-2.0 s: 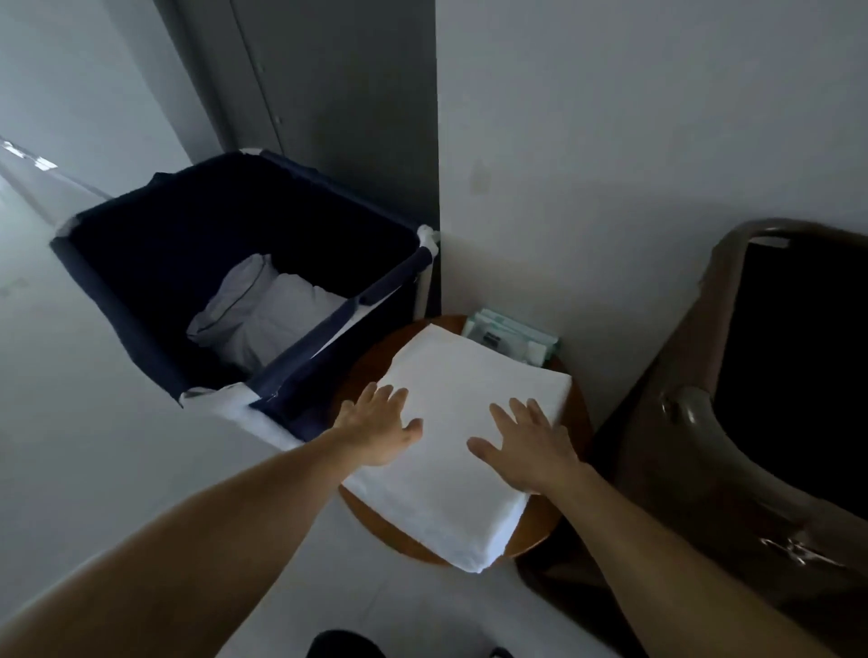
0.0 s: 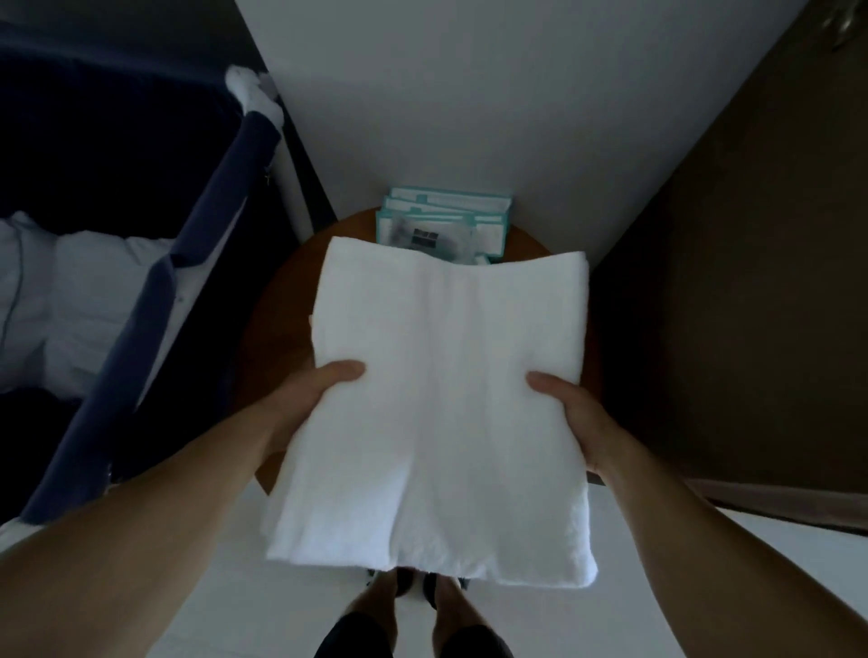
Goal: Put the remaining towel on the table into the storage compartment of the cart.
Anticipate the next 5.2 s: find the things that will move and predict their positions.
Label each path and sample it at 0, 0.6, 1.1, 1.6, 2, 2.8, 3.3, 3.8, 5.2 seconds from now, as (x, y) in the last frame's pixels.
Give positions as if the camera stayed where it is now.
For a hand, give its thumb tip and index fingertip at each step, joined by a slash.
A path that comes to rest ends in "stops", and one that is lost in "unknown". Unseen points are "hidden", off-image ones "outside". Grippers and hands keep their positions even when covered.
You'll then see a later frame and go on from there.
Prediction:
stack of folded white towels: (441, 414) (455, 620) hidden hidden hidden outside outside outside outside
left hand: (367, 369)/(359, 366) (372, 562)/(333, 441) unknown
right hand: (523, 385)/(518, 382) (596, 626)/(637, 517) unknown

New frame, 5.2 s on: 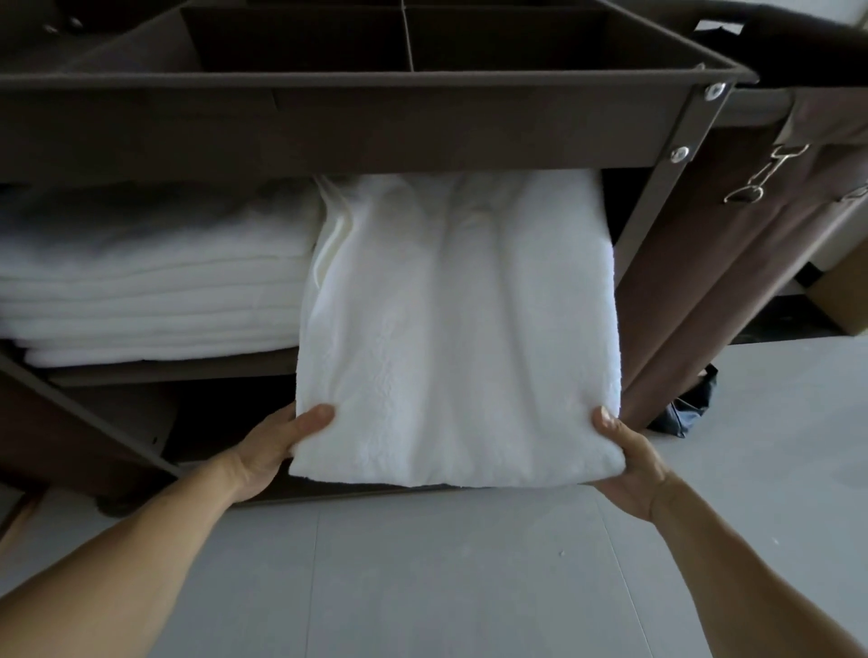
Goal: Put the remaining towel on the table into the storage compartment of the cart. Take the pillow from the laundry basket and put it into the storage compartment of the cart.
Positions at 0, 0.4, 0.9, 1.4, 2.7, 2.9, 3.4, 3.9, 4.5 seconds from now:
stack of folded white towels: (458, 339) (468, 336) (450, 279) (466, 268) (445, 277) (442, 276) (454, 280) (454, 280) hidden
left hand: (333, 412)/(344, 400) (385, 359)/(384, 368) (375, 234)/(382, 260) (408, 290)/(393, 236) (415, 238)/(364, 190) (406, 272)/(374, 226) (27, 418)/(5, 344) unknown
right hand: (589, 413)/(547, 407) (560, 373)/(564, 369) (526, 220)/(565, 253) (475, 292)/(528, 235) (482, 236)/(509, 204) (460, 268)/(489, 233) (157, 388)/(262, 312) unknown

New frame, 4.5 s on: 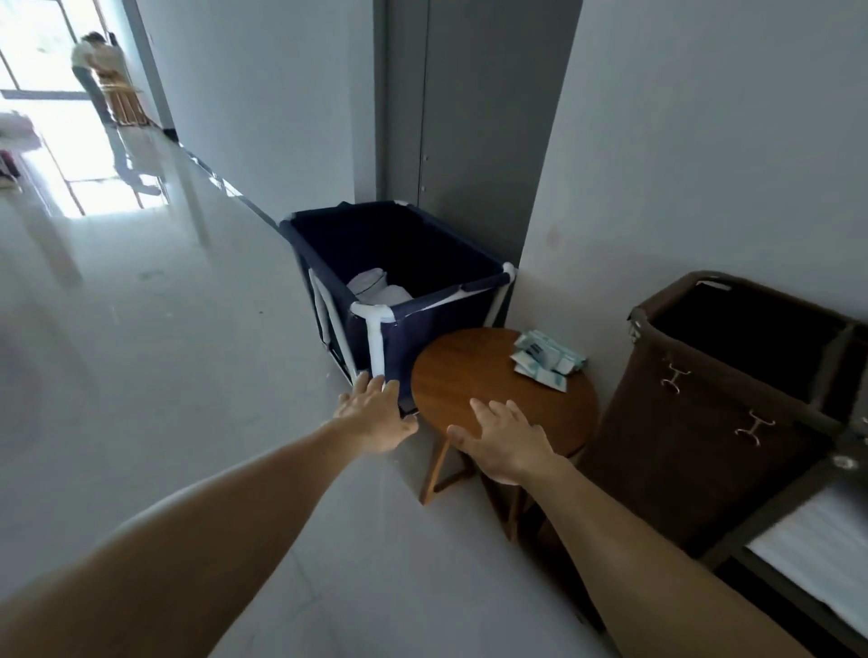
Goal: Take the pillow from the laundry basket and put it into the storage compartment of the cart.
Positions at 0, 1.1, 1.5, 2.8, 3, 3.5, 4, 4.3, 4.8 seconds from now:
white pillow with dark piping: (366, 284) (366, 284) (366, 284) (366, 284) (357, 282) (358, 291) (358, 292) (364, 279) (364, 222)
plain white pillow: (391, 296) (391, 296) (391, 296) (391, 296) (391, 296) (391, 324) (390, 332) (388, 314) (388, 252)
left hand: (414, 416)/(393, 386) (327, 233)/(317, 219) (342, 219)/(336, 204) (359, 273)/(351, 268) (367, 284)/(359, 280) (370, 289)/(365, 293) (373, 295)/(370, 296) (378, 282)/(377, 280) (387, 222)/(379, 221)
right hand: (450, 424)/(473, 397) (344, 238)/(361, 235) (358, 222)/(374, 221) (380, 282)/(402, 291) (387, 300)/(411, 308) (408, 324)/(434, 346) (407, 335)/(422, 354) (408, 321)/(416, 331) (415, 255)/(420, 262)

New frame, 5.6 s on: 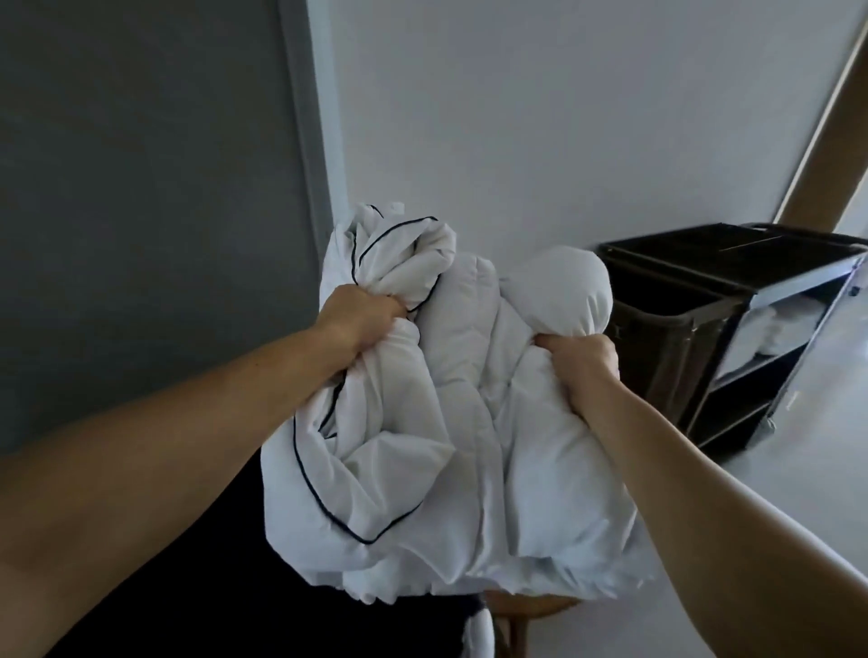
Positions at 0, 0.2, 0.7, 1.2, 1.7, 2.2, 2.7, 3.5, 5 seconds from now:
white pillow with dark piping: (373, 393) (487, 387) (510, 411) (486, 440) (468, 442) (480, 421) (491, 423) (533, 416) (558, 425)
plain white pillow: (522, 434) (631, 415) (615, 409) (555, 448) (563, 416) (540, 442) (550, 428) (593, 432) hidden
left hand: (409, 308)/(389, 307) (512, 305)/(491, 307) (513, 346)/(498, 352) (474, 390)/(448, 399) (446, 395)/(403, 420) (452, 377)/(436, 380) (470, 379)/(452, 387) (532, 375)/(517, 388) (579, 409)/(548, 379)
right hand: (533, 334)/(563, 347) (636, 321)/(656, 329) (611, 335)/(632, 341) (561, 422)/(567, 417) (521, 410)/(482, 376) (494, 455)/(472, 431) (500, 428)/(479, 416) (542, 382)/(535, 384) (559, 380)/(584, 382)

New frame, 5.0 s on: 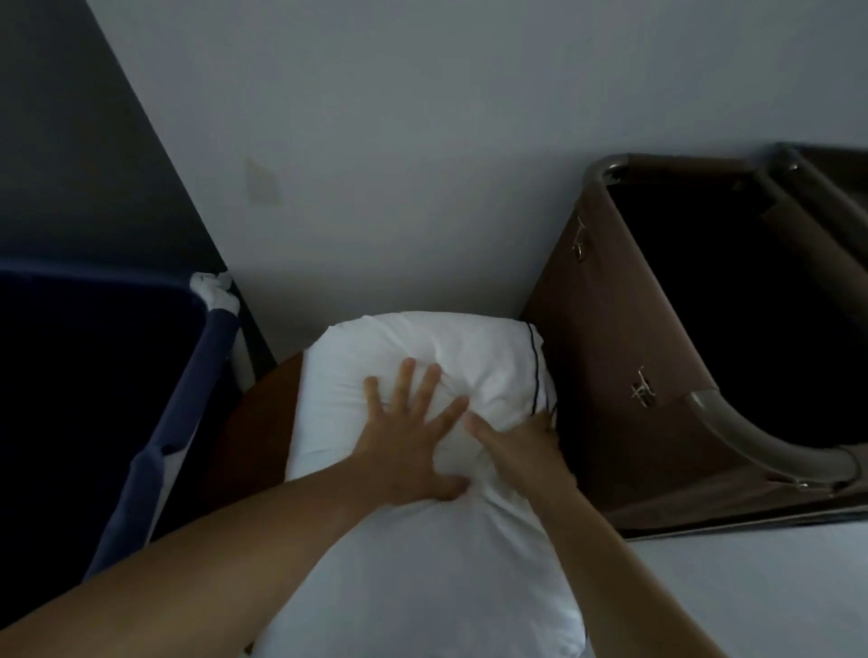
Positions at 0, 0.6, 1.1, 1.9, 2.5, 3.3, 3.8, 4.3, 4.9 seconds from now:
white pillow with dark piping: (423, 482) (419, 484) (367, 493) (402, 504) (394, 489) (393, 488) (397, 502) (393, 505) (391, 515)
left hand: (469, 478)/(462, 391) (350, 418)/(318, 416) (284, 390)/(280, 387) (411, 440)/(394, 382) (417, 455)/(408, 409) (456, 574)/(442, 486) (455, 585)/(445, 501) (330, 435)/(260, 426) (307, 447)/(273, 440)
right hand: (464, 413)/(538, 414) (471, 430)/(533, 441) (432, 420)/(486, 418) (422, 452)/(459, 393) (428, 457)/(459, 417) (441, 386)/(454, 364) (442, 442)/(508, 405) (456, 441)/(512, 437) (453, 448)/(490, 440)

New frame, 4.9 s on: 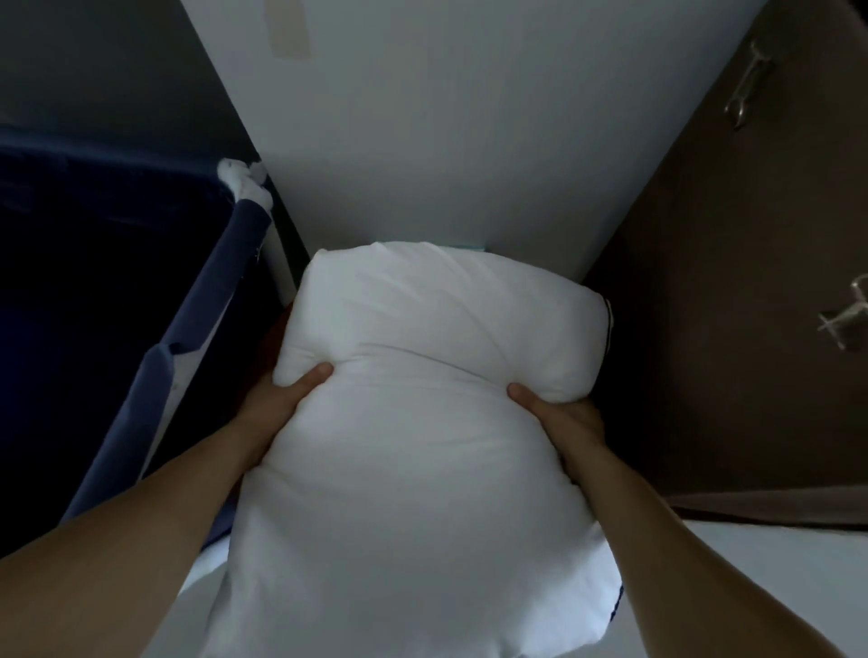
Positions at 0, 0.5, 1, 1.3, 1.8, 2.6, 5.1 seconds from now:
white pillow with dark piping: (427, 454) (439, 584) outside hidden hidden outside outside
left hand: (330, 364)/(302, 356) (253, 513)/(272, 435) unknown
right hand: (509, 386)/(556, 384) (572, 477)/(622, 431) outside unknown

